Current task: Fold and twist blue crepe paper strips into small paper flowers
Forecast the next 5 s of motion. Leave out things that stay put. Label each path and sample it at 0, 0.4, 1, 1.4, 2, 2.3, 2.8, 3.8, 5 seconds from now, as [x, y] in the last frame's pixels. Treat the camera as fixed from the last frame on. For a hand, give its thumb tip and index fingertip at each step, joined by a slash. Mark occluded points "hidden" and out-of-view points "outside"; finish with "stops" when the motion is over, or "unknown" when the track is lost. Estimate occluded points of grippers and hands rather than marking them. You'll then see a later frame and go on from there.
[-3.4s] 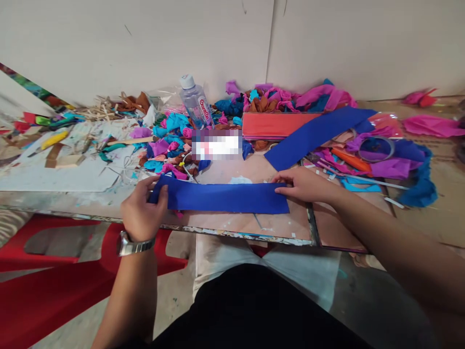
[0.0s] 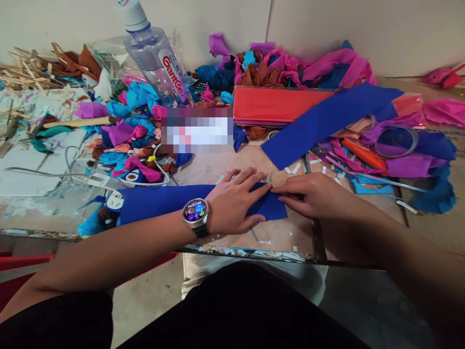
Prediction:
left hand: [266, 218]/[271, 186] [265, 218]/[271, 186] [265, 217]/[272, 186] [265, 217]/[271, 185] [266, 218]/[271, 181] [267, 218]/[269, 179] [268, 209]/[268, 187] [267, 208]/[271, 190] [264, 208]/[270, 191]
right hand: [281, 197]/[271, 194] [287, 197]/[273, 197] [288, 194]/[272, 194] [292, 196]/[279, 199] [292, 194]/[283, 199] [286, 194]/[271, 193] [287, 197]/[271, 196] stops

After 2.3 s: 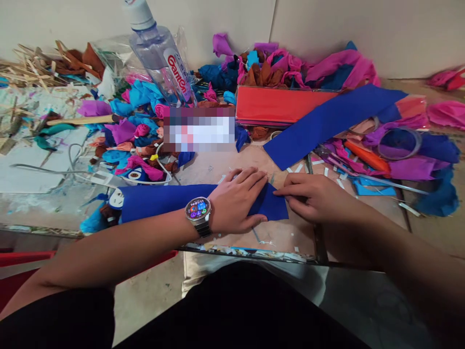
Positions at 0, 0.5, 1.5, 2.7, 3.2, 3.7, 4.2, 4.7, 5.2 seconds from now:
left hand: [268, 218]/[270, 179] [270, 209]/[269, 188] [268, 208]/[272, 191] [266, 208]/[271, 191] [267, 210]/[272, 190] [260, 198]/[268, 194] [257, 191]/[275, 194] [263, 199]/[272, 194] [260, 201]/[273, 189]
right hand: [288, 195]/[272, 194] [288, 197]/[273, 197] [287, 197]/[274, 198] [287, 199]/[272, 200] [287, 197]/[273, 200] [287, 198]/[273, 201] [291, 191]/[285, 201] [290, 193]/[276, 198] [288, 193]/[275, 195]

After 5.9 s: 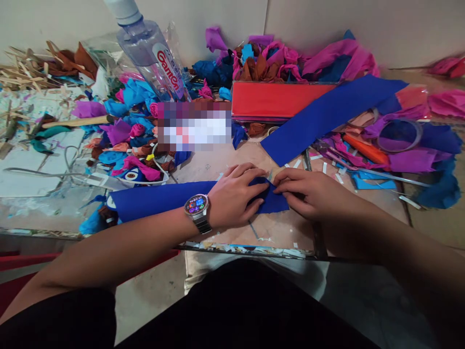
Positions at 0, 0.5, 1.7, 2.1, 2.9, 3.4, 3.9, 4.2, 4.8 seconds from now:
left hand: [261, 199]/[269, 188] [262, 198]/[267, 186] [262, 199]/[269, 181] [262, 199]/[268, 178] [263, 203]/[270, 186] [265, 203]/[272, 189] [264, 203]/[271, 189] [262, 196]/[267, 184] [261, 196]/[266, 175]
right hand: [287, 193]/[275, 196] [283, 198]/[276, 200] [288, 198]/[280, 202] [301, 193]/[290, 203] [298, 192]/[280, 197] [301, 192]/[292, 203] [294, 194]/[273, 195] [295, 194]/[278, 199] [290, 193]/[271, 194]

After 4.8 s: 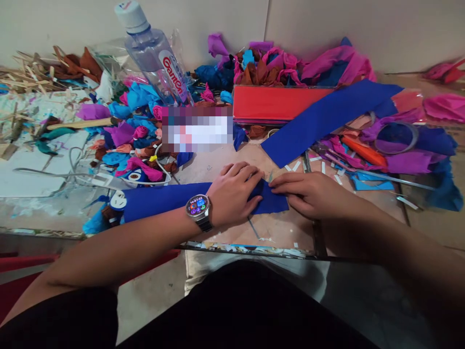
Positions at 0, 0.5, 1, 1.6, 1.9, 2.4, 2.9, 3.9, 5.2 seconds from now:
left hand: [262, 197]/[266, 176] [258, 186]/[261, 184] [263, 181]/[261, 176] [263, 157]/[260, 165] [264, 153]/[264, 153] [261, 160]/[263, 161] [261, 166]/[265, 169] [267, 168]/[268, 171] [267, 169]/[269, 170]
right hand: [290, 194]/[271, 195] [287, 197]/[269, 199] [278, 187]/[271, 182] [274, 172]/[266, 160] [278, 164]/[273, 157] [275, 168]/[271, 161] [272, 173]/[269, 169] [273, 172]/[269, 169] [274, 169]/[272, 168]

